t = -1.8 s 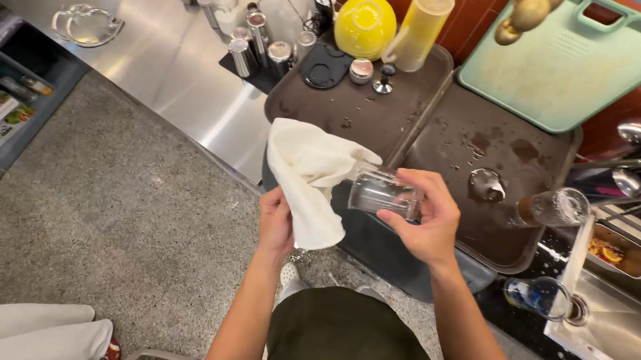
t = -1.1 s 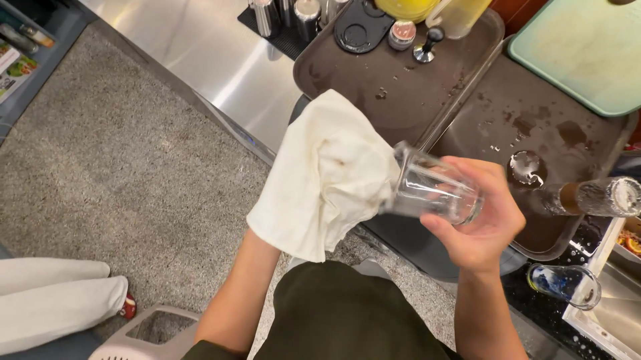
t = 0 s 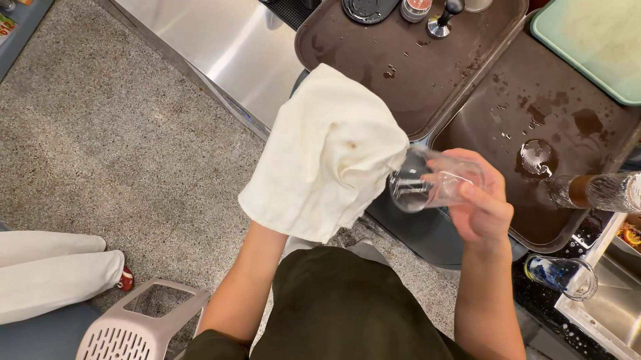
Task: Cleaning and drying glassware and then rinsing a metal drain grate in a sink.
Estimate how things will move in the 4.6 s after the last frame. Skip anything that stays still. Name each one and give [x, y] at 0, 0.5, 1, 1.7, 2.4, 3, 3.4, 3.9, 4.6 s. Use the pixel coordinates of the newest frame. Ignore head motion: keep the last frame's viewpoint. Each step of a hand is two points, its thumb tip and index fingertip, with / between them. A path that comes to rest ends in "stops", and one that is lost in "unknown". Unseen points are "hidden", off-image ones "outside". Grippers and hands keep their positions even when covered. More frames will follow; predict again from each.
white cloth: [325, 155] [386, 196] [387, 215] [351, 191] [296, 167] [289, 158] [237, 105] [148, 47] outside
clear drinking glass: [436, 180] [427, 196] [417, 196] [369, 163] [318, 168] [299, 153] [278, 121] [168, 42] outside
left hand: [366, 191]/[355, 133] [402, 243]/[401, 194] [400, 236]/[406, 214] [340, 225]/[340, 218] [279, 191]/[286, 187] [277, 183]/[280, 176] [223, 153]/[238, 130] [178, 78]/[173, 51] outside
right hand: [467, 189]/[447, 153] [394, 195]/[430, 162] [425, 220]/[422, 191] [383, 155]/[371, 151] [315, 141]/[303, 157] [307, 129]/[294, 138] [299, 100]/[278, 109] [175, 28]/[202, 29] outside

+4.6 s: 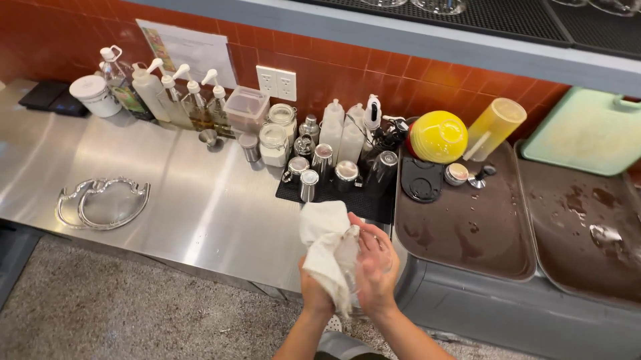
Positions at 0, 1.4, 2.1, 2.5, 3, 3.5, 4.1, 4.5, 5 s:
white cloth: [325, 248] [245, 136] outside outside outside outside [281, 135] [350, 298] outside
clear drinking glass: [351, 255] [292, 143] outside outside outside outside outside hidden hidden
left hand: [321, 249]/[332, 240] [275, 182]/[266, 102] outside outside outside outside [284, 142]/[298, 118] [370, 284]/[387, 283] [503, 335]/outside
right hand: [370, 263]/[365, 223] [350, 137]/[303, 122] [285, 4]/outside [297, 18]/outside [303, 16]/outside [306, 17]/outside [313, 125]/[314, 111] [370, 305]/[372, 286] outside

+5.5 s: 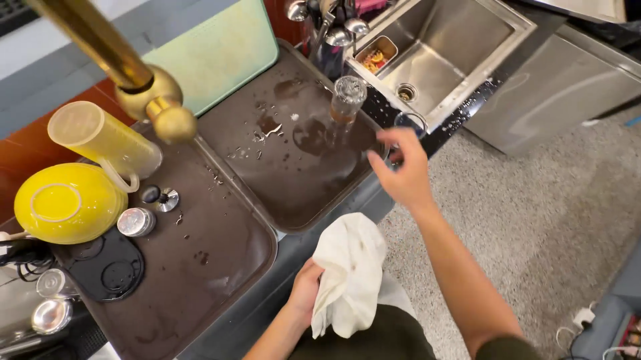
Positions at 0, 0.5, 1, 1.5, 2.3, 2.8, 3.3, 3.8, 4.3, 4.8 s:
white cloth: [349, 272] [323, 244] [349, 266] [334, 348] [347, 354] [362, 329] outside [320, 327] [337, 299] [257, 315]
tall glass with brown band: [345, 105] [348, 102] [366, 198] [339, 279] [324, 342] [329, 313] [320, 255] [327, 285] [333, 246] [308, 246]
left hand: [328, 256]/[343, 247] [335, 236]/[339, 215] [380, 239]/[343, 232] [367, 352]/[353, 345] outside outside outside [337, 307]/[328, 290] [298, 286]/[281, 274] [273, 307]/[211, 338]
right hand: [370, 157]/[379, 137] [344, 105]/[344, 73] [380, 177]/[360, 161] [338, 280]/[318, 277] [312, 342]/[318, 356] [344, 296]/[310, 300] [311, 233]/[320, 298] [333, 275]/[307, 245] [331, 235]/[312, 240] [287, 202]/[266, 236]

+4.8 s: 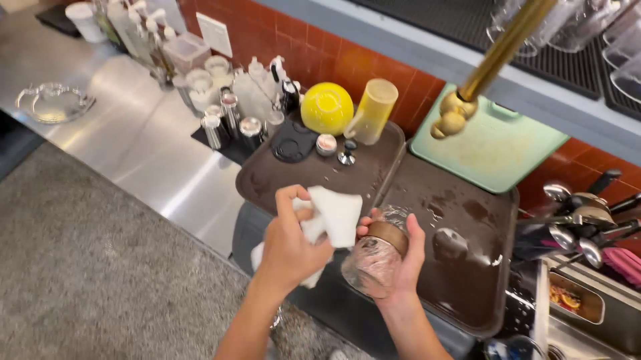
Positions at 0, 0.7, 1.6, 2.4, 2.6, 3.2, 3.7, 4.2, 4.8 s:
white cloth: [325, 220] [203, 46] outside outside outside [258, 288] outside outside outside
tall glass with brown band: [381, 248] outside outside outside outside hidden hidden hidden hidden
left hand: [332, 231]/[306, 193] [213, 17]/outside outside outside outside [287, 269]/[296, 263] outside outside outside
right hand: [410, 216]/[375, 212] [292, 33]/[252, 34] outside outside outside [287, 258]/[290, 243] outside outside outside

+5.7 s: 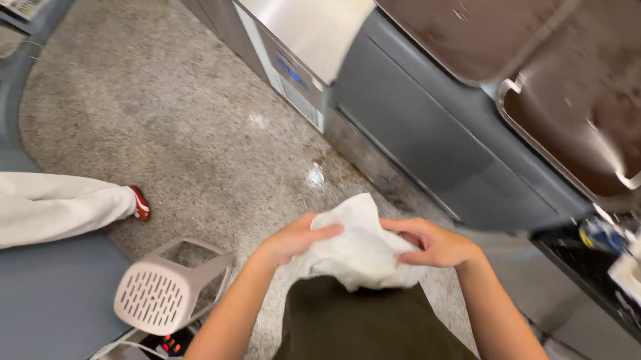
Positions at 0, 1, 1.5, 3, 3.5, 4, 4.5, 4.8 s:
white cloth: [359, 245] [287, 5] outside hidden hidden hidden hidden hidden
left hand: [338, 223]/[346, 228] outside [227, 97]/[241, 91] outside outside outside outside outside
right hand: [400, 259]/[377, 222] [319, 12]/[344, 18] [261, 112]/[275, 116] outside outside outside outside outside

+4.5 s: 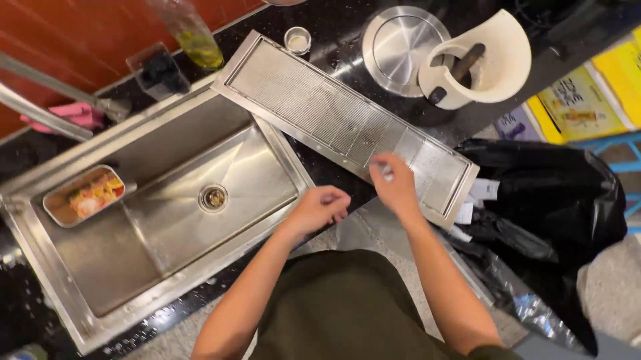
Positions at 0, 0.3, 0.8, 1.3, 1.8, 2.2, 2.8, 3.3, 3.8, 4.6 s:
metal wire drain grate: [346, 127] [346, 127] [346, 127] [346, 127] [350, 129] [353, 129] [356, 127] [351, 130] [265, 204] [196, 210]
left hand: [346, 201]/[347, 203] [356, 175]/[358, 177] [350, 180]/[353, 178] [358, 165]/[344, 159] [351, 144]/[357, 151] [352, 145]/[351, 152] [344, 143]/[343, 146] [336, 140]/[339, 143] [251, 223]/[254, 215] [194, 242]/[197, 236]
right hand: [372, 168]/[373, 160] [360, 121]/[370, 105] [352, 121]/[369, 106] [356, 122]/[367, 106] [351, 123]/[367, 104] [344, 124]/[368, 103] [347, 120]/[366, 105] [359, 116]/[361, 104] [323, 162]/[314, 156] [311, 181]/[328, 177]

